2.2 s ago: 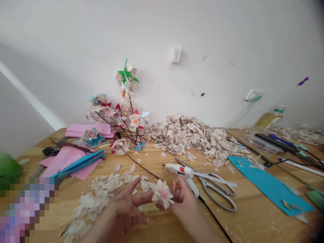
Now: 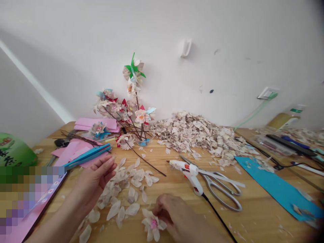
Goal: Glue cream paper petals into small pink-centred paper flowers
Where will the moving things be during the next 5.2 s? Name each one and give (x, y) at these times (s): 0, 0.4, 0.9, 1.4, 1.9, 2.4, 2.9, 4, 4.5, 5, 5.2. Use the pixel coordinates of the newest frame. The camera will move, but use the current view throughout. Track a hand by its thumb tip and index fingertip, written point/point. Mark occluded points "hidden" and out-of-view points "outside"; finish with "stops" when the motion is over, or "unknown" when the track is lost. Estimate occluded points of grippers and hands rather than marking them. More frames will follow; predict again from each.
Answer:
small cream paper flower with pink centre: (154, 224) (151, 225) (158, 222) (164, 229) (168, 194) (155, 198) (153, 203) (167, 199) (172, 195) (162, 211) (161, 208)
left hand: (113, 161)/(111, 157) (107, 165)/(108, 160) (108, 169)/(107, 158) (114, 171)/(112, 163) (113, 172)/(111, 164) (119, 183)/(118, 173) (125, 194)/(126, 180) outside/(160, 235) (154, 226)/(156, 205) (152, 215)/(160, 198) (152, 214)/(155, 194)
right hand: (163, 218)/(156, 217) (164, 218)/(152, 217) (169, 223)/(150, 213) (168, 235)/(158, 205) (171, 172)/(160, 184) (156, 178)/(144, 188) (157, 181)/(142, 193) (170, 178)/(159, 193) (175, 174)/(165, 179) (164, 179)/(153, 191) (163, 179)/(151, 191)

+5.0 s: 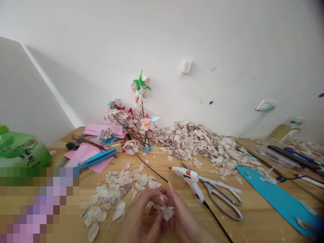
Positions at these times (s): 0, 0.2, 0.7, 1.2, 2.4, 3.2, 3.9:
small cream paper flower with pink centre: (165, 211) (165, 208) (141, 233) (157, 228) (153, 225) stops
left hand: (156, 215)/(163, 198) (156, 213)/(160, 194) (137, 219)/(137, 195) (147, 222)/(159, 203) (103, 192)/(117, 172) (108, 184)/(114, 163) (126, 190)/(124, 161)
right hand: (167, 182)/(156, 193) (166, 182)/(155, 194) (173, 177)/(171, 185) (167, 143)/(170, 157) (134, 177)/(126, 169) (141, 185)/(136, 176) (126, 188)/(126, 175)

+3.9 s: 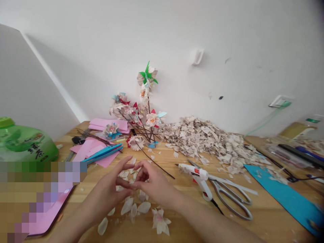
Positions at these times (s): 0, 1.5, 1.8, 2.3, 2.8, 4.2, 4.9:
white hot glue gun: (197, 173) (198, 173) (198, 172) (190, 194) (189, 195) (189, 198) (191, 198)
cream paper petal: (133, 184) (153, 178) (151, 180) (152, 183) stops
left hand: (134, 186)/(131, 157) (153, 177)/(144, 169) (150, 177)/(142, 168) (149, 180)/(139, 173) (151, 182)/(139, 174) stops
right hand: (134, 185)/(134, 172) (210, 195)/(211, 188) (190, 179)/(190, 175) (180, 204)/(180, 203) (179, 204)/(179, 206) (179, 206)/(178, 203) (179, 205)/(179, 206)

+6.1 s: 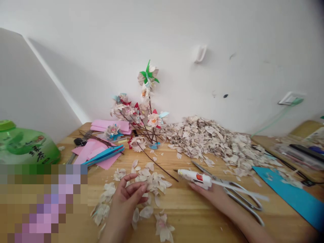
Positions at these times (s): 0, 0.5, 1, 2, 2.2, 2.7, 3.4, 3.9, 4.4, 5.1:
small cream paper flower with pink centre: (164, 227) (164, 227) (164, 226) (180, 224) (181, 231) (183, 237) (184, 223) (179, 210) (177, 212) (176, 202)
cream paper petal: (149, 185) (149, 184) (150, 187) (166, 213) (172, 225) (172, 220) (172, 216) (170, 208) (169, 213) hidden
left hand: (147, 184)/(136, 176) (146, 181)/(135, 175) (148, 185)/(138, 174) (162, 210)/(155, 187) (161, 222)/(166, 201) (161, 233)/(172, 232) (161, 223)/(161, 188) (163, 216)/(157, 184) (160, 225)/(158, 184) (159, 228)/(150, 178)
right hand: (192, 182)/(191, 179) (216, 205)/(223, 208) (171, 220)/(161, 205) (177, 220)/(178, 202) (184, 229)/(172, 220) outside/(175, 222) (180, 217)/(183, 200) (172, 214)/(183, 195) (168, 215)/(180, 194) (169, 210)/(179, 190)

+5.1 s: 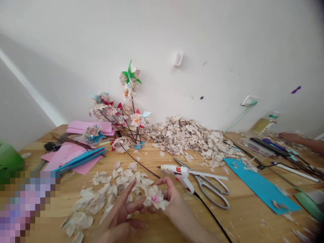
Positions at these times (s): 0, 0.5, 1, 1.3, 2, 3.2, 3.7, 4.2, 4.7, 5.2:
small cream paper flower with pink centre: (155, 198) (152, 190) (152, 194) (153, 193) (157, 206) (146, 216) stops
left hand: (137, 227)/(131, 179) (144, 202)/(126, 178) (143, 218)/(125, 185) (143, 222)/(125, 183) (105, 172)/(98, 166) (97, 170)/(79, 151) (91, 162)/(88, 157) (95, 171)/(71, 149) (85, 159)/(75, 152) (99, 185)/(105, 174)
right hand: (146, 206)/(158, 186) (147, 201)/(155, 184) (150, 196)/(160, 182) (153, 196)/(164, 182) (162, 205)/(156, 188) (138, 187)/(132, 179) (121, 175)/(121, 172) (125, 182)/(118, 170) (124, 174)/(123, 163) (128, 178)/(122, 168)

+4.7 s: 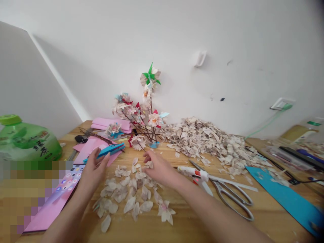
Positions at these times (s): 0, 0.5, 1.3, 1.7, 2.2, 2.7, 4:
cream paper petal: hidden hidden (128, 175) (138, 175) (137, 172) (132, 170) hidden
left hand: (112, 152)/(102, 145) (122, 176)/(127, 167) (124, 176)/(131, 163) (137, 172)/(134, 164) (136, 170)/(130, 161) (133, 168)/(128, 161) (137, 181)/(140, 165)
right hand: (144, 169)/(142, 159) (146, 174)/(141, 164) (146, 172)/(143, 162) (144, 178)/(141, 166) (143, 174)/(142, 163) (153, 164)/(151, 158) (150, 174)/(152, 166)

